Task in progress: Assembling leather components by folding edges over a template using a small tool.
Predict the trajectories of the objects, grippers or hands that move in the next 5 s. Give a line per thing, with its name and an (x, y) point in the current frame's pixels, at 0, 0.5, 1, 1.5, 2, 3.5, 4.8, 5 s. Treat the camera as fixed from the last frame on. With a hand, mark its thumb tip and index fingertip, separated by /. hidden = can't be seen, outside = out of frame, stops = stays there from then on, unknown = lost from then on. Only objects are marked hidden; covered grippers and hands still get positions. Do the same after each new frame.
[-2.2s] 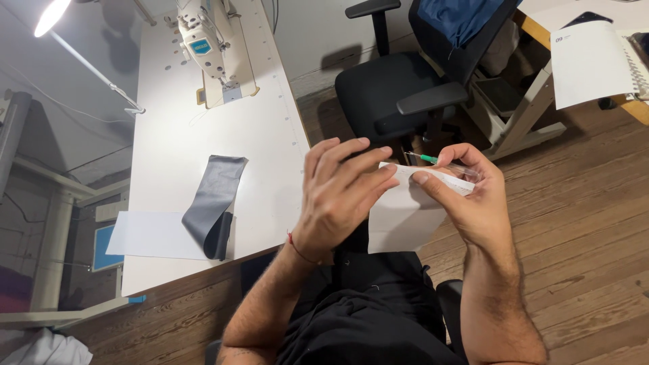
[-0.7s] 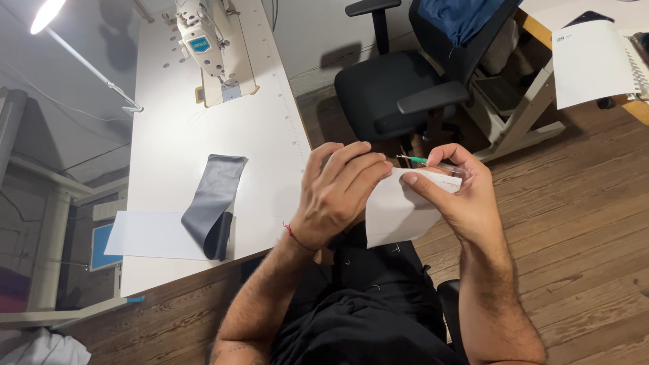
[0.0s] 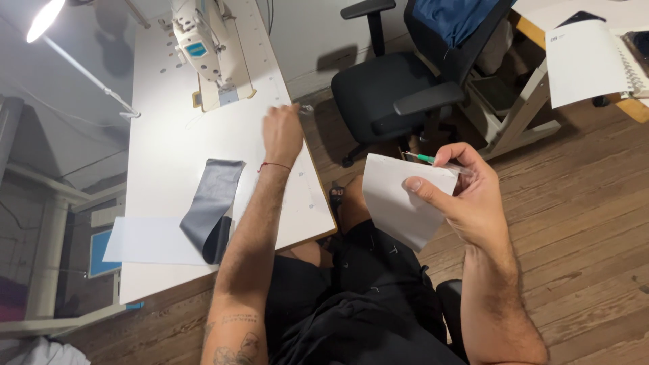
green seam ripper with clear handle: (436, 161) (442, 153) (437, 158) (444, 156) hidden (293, 189) (296, 197) (287, 159)
white rectangular fabric strip: (406, 200) (416, 201) (415, 202) (417, 203) (354, 134) (247, 129) stops
stitched black leather and white fabric strip: (206, 239) (206, 239) (206, 239) (206, 239) (206, 239) (259, 211) (274, 229) (268, 208)
left hand: (293, 116)/(298, 103) (384, 163)/(380, 138) (377, 161)/(382, 156) (377, 161)/(381, 136) (284, 110)/(291, 108) (275, 225)/(253, 205) (251, 216)/(260, 224) (254, 198)/(261, 211)
right hand: (406, 180)/(433, 163) (414, 173)/(440, 155) (413, 178)/(437, 161) (421, 177)/(444, 160) unknown

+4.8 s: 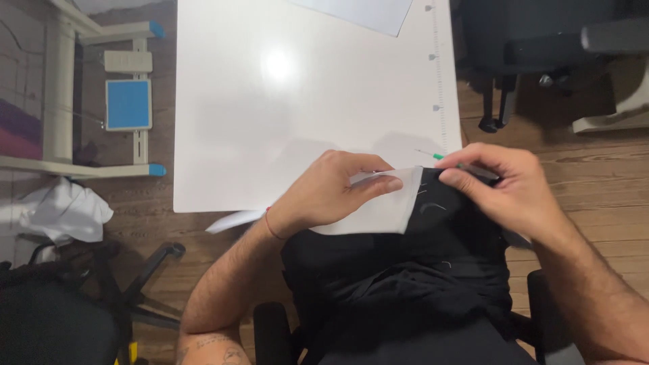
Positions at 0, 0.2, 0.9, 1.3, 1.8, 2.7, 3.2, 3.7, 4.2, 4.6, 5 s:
green seam ripper with clear handle: (449, 159) (454, 96) (396, 7) (388, 27) (380, 22) (372, 34) (412, 3) (382, 26) (379, 27) (378, 30) (366, 42)
stitched black leather and white fabric strip: (414, 200) (401, 160) (375, 62) (369, 67) (365, 67) (368, 76) (360, 57) (360, 67) (359, 68) (359, 69) (362, 75)
left hand: (397, 180)/(393, 185) (383, 140)/(380, 156) (362, 69)/(363, 69) (346, 69)/(351, 78) (345, 75)/(351, 77) (347, 78)/(354, 80) (341, 64)/(349, 71) (346, 75)/(352, 70) stops
right hand: (441, 175)/(440, 166) (440, 116)/(439, 100) outside/(387, 5) (398, 11)/(377, 32) (389, 5)/(373, 32) (374, 19)/(363, 50) outside/(406, 19) (388, 13)/(376, 35) (383, 15)/(373, 38) (382, 16)/(372, 41) (371, 29)/(361, 55)

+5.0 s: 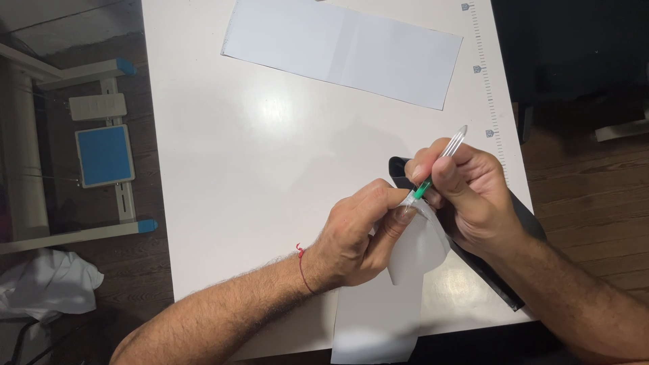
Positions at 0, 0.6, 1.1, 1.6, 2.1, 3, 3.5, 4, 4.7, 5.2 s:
green seam ripper with clear handle: (434, 170) (468, 156) (459, 160) (434, 164) (463, 155) (451, 158) (474, 152) (468, 157) (433, 183) (473, 161)
right hand: (444, 159)/(423, 181) (487, 143)/(458, 160) (474, 149)/(447, 167) (446, 140)/(425, 169) (485, 135)/(453, 157) (465, 143)/(436, 166) (486, 142)/(453, 159) (483, 151)/(458, 161) (454, 164)/(422, 188) (491, 157)/(458, 163)

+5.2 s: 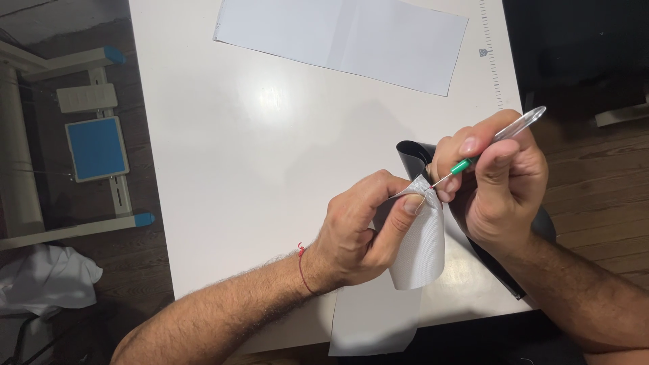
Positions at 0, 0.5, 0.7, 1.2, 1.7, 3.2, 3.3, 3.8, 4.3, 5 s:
green seam ripper with clear handle: (484, 151) (459, 148) (442, 147) (454, 150) (479, 154) (470, 151) (472, 149) (482, 161) (483, 160) (490, 160)
right hand: (504, 147)/(467, 154) (476, 134)/(445, 154) (458, 122)/(431, 154) (469, 131)/(441, 155) (497, 149)/(463, 161) (490, 139)/(455, 161) (494, 132)/(460, 156) (506, 153)/(467, 168) (503, 150)/(466, 168) (514, 152)/(472, 168)

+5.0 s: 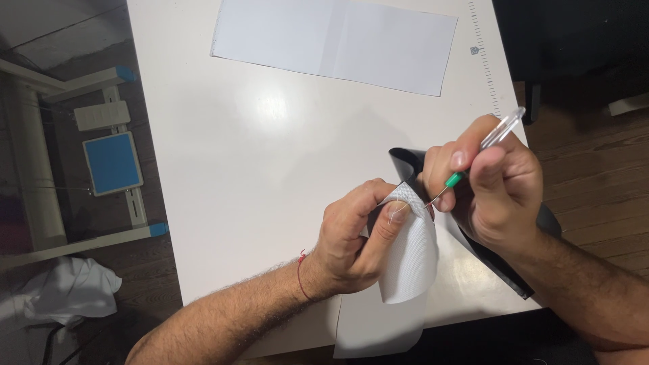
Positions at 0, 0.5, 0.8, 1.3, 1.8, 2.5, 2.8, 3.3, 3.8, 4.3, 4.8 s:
green seam ripper with clear handle: (473, 161) (462, 167) (448, 187) (503, 130) (460, 130) (513, 229) (520, 252) (516, 253) (512, 255) (514, 249) (475, 231)
stitched black leather and white fabric strip: (426, 209) (425, 210) (427, 213) (435, 219) (438, 221) (422, 217) (434, 222) (435, 223) (437, 223) (437, 220) (429, 220)
left hand: (396, 207)/(404, 209) (397, 210)/(404, 210) (395, 205)/(402, 205) (416, 220)/(403, 223) (417, 208)/(414, 202) (392, 220)/(419, 207) (401, 228)/(424, 220) (390, 217)/(420, 221) (389, 215)/(420, 219) (390, 218)/(422, 217) (408, 240)/(420, 222)
right hand: (493, 153)/(458, 169) (474, 161)/(445, 176) (459, 182)/(430, 203) (517, 144)/(490, 128) (442, 136)/(437, 133) (493, 253)/(507, 222) (484, 253)/(515, 246) (513, 284)/(511, 242) (508, 281)/(503, 241) (507, 276)/(504, 237) (453, 246)/(461, 218)

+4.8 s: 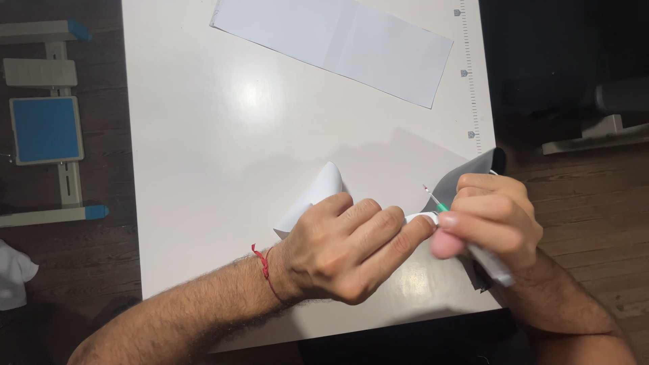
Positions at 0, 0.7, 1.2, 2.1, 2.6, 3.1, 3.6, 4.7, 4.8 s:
green seam ripper with clear handle: (464, 231) (444, 150) (495, 146) outside outside outside outside outside (634, 339)
stitched black leather and white fabric strip: (428, 216) (414, 199) (414, 197) outside outside outside outside outside outside
left hand: (414, 231)/(422, 216) (388, 177)/(413, 192) (399, 181)/(398, 183) outside outside outside outside outside outside
right hand: (443, 244)/(453, 218) (426, 155)/(425, 144) (488, 149)/(481, 137) outside outside outside outside outside outside/(617, 357)

